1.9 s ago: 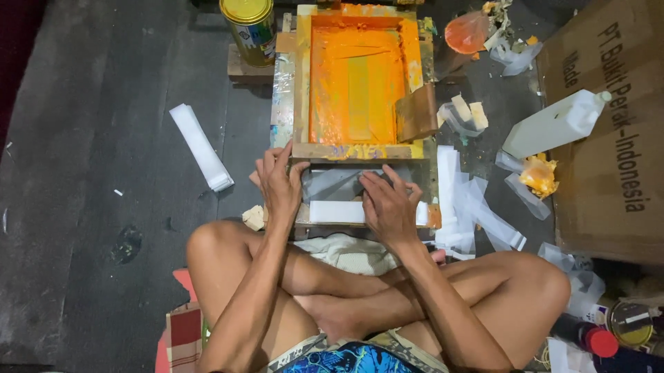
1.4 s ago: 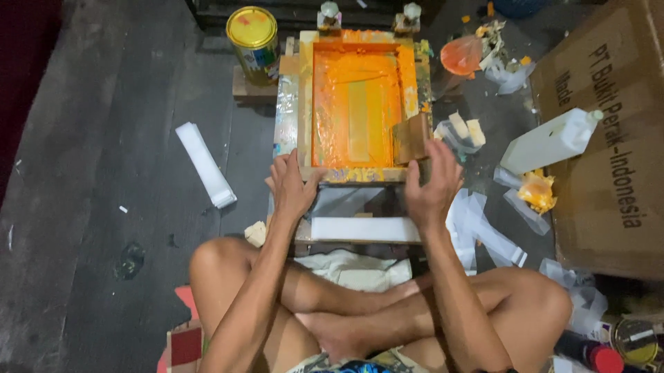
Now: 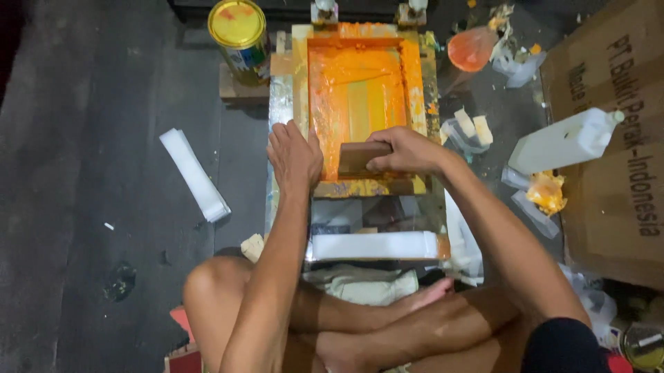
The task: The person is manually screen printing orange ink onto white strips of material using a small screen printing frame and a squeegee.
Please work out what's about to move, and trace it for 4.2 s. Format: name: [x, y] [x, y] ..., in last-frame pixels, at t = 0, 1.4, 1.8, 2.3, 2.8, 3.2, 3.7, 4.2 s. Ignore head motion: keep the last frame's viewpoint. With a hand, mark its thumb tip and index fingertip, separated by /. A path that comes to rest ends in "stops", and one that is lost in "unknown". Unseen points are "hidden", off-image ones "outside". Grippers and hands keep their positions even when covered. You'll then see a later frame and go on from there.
wooden squeegee: [365, 160] [357, 104] [364, 172] [357, 84] [365, 161] [357, 73] [366, 169] [361, 82]
right hand: [374, 170]/[366, 159] [368, 113]/[361, 99] [376, 182]/[365, 168] [364, 96]/[356, 82] [378, 170]/[364, 157] [360, 84]/[358, 67] [378, 177]/[367, 161] [364, 93]/[362, 76]

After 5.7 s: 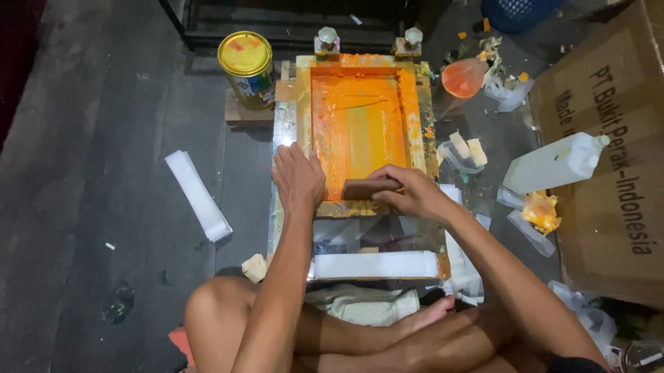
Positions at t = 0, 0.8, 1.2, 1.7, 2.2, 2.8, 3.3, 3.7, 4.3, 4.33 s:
wooden squeegee: [370, 189] [364, 170] [363, 160] [362, 143] [363, 161] [363, 165] [361, 135] [362, 146] [361, 128] [361, 119]
right hand: [380, 196]/[370, 182] [377, 179]/[368, 163] [370, 169]/[366, 156] [368, 155]/[365, 136] [372, 169]/[365, 154] [375, 173]/[366, 158] [367, 146]/[364, 130] [372, 157]/[367, 141] [368, 138]/[365, 122] [367, 129]/[365, 113]

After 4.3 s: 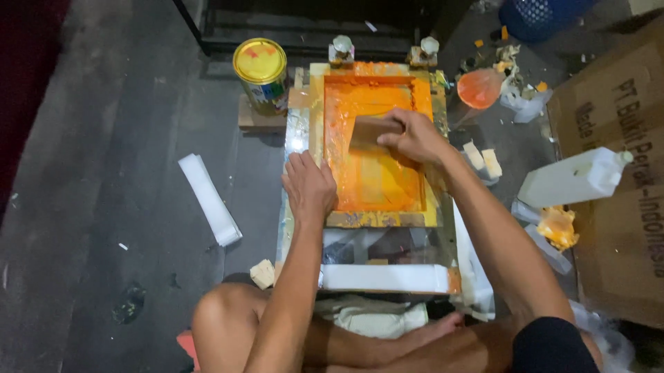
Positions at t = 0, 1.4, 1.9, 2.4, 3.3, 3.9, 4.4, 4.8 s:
wooden squeegee: [376, 134] [374, 155] [377, 190] [375, 131] [374, 115] [377, 187] [371, 131] [379, 193]
right hand: [381, 144]/[380, 128] [383, 167]/[375, 151] [384, 196]/[377, 186] [384, 142]/[380, 127] [379, 125]/[375, 111] [386, 193]/[376, 181] [376, 140]/[371, 126] [387, 199]/[379, 185]

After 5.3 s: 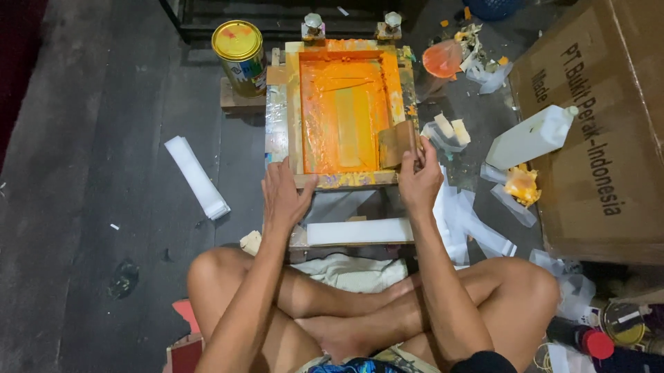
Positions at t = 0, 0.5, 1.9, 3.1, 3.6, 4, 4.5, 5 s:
translucent white strip: hidden [356, 184] [385, 172] [181, 183] [179, 184] [186, 184] hidden hidden
left hand: [318, 177]/[291, 159] [322, 180]/[288, 150] [309, 196]/[282, 172] [173, 199]/[178, 197] [179, 187]/[178, 186] [176, 187]/[169, 186] [313, 245]/[296, 211] [342, 250]/[333, 235]
right hand: [407, 154]/[421, 137] [361, 219]/[361, 205] [408, 172]/[406, 164] [197, 188]/[193, 187] [186, 181]/[184, 165] [201, 175]/[192, 160] [346, 228]/[340, 213] [356, 236]/[366, 233]

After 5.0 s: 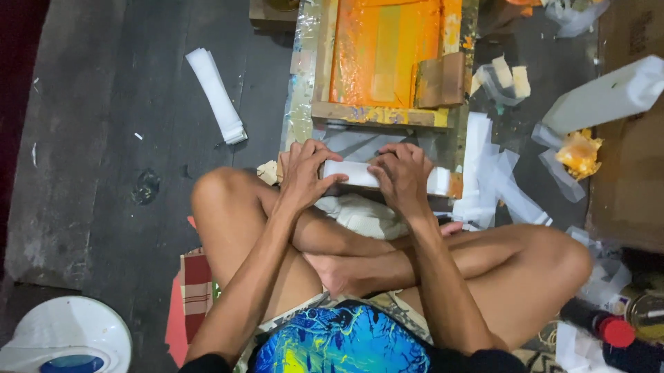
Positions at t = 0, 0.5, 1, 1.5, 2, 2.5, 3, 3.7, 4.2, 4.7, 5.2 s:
wooden screen printing frame: [386, 47] [386, 47] [386, 47] [387, 40] [400, 15] outside outside outside [394, 39] [376, 31] [376, 31]
wooden squeegee: [440, 81] [440, 81] [440, 81] [440, 81] [440, 81] [440, 81] [440, 81] [440, 81] [440, 81] [440, 81] [407, 23]
translucent white strip: [376, 176] [377, 176] [370, 162] [387, 161] [397, 126] [388, 98] [385, 96] [387, 94] [383, 131] hidden hidden
left hand: [348, 180]/[341, 162] [350, 170]/[345, 168] [322, 144]/[319, 146] [326, 126]/[315, 105] [334, 88]/[308, 57] [336, 52]/[310, 22] [330, 43]/[303, 15] [335, 46]/[307, 17] [332, 121]/[315, 104] [340, 116]/[321, 88] [335, 55]/[315, 43]
right hand: [365, 168]/[376, 166] [365, 171]/[372, 160] [419, 166]/[421, 164] [451, 177]/[436, 167] [411, 163]/[414, 151] [366, 155]/[383, 131] [374, 160]/[381, 137] [374, 158]/[381, 134] [392, 168]/[389, 149] [459, 101]/[486, 78] [402, 28]/[405, 10]

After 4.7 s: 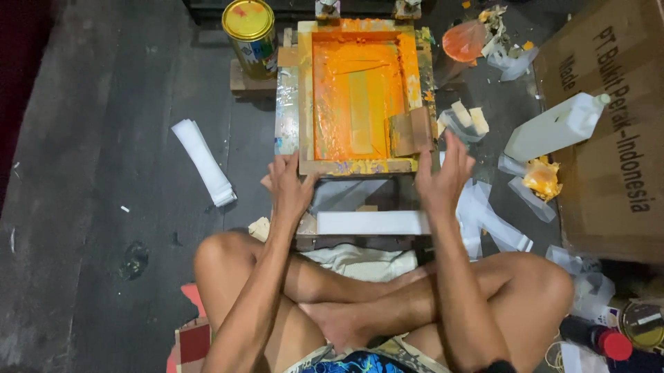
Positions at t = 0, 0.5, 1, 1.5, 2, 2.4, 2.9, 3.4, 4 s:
wooden squeegee: [411, 132] [368, 80] [347, 131] [349, 113] [343, 124] [348, 121] [345, 95] [345, 127] [350, 133]
left hand: [322, 172]/[303, 150] [312, 121]/[294, 112] [304, 125]/[289, 118] [307, 116]/[292, 117] [303, 119]/[288, 118] [302, 117]/[287, 114] [302, 115]/[288, 115] [302, 118]/[289, 117] [307, 120]/[294, 118]
right hand: [425, 150]/[444, 131] [368, 95]/[368, 81] [357, 142]/[346, 129] [357, 124]/[352, 114] [358, 136]/[346, 124] [357, 140]/[355, 127] [354, 107]/[349, 95] [356, 139]/[353, 122] [363, 146]/[361, 137]

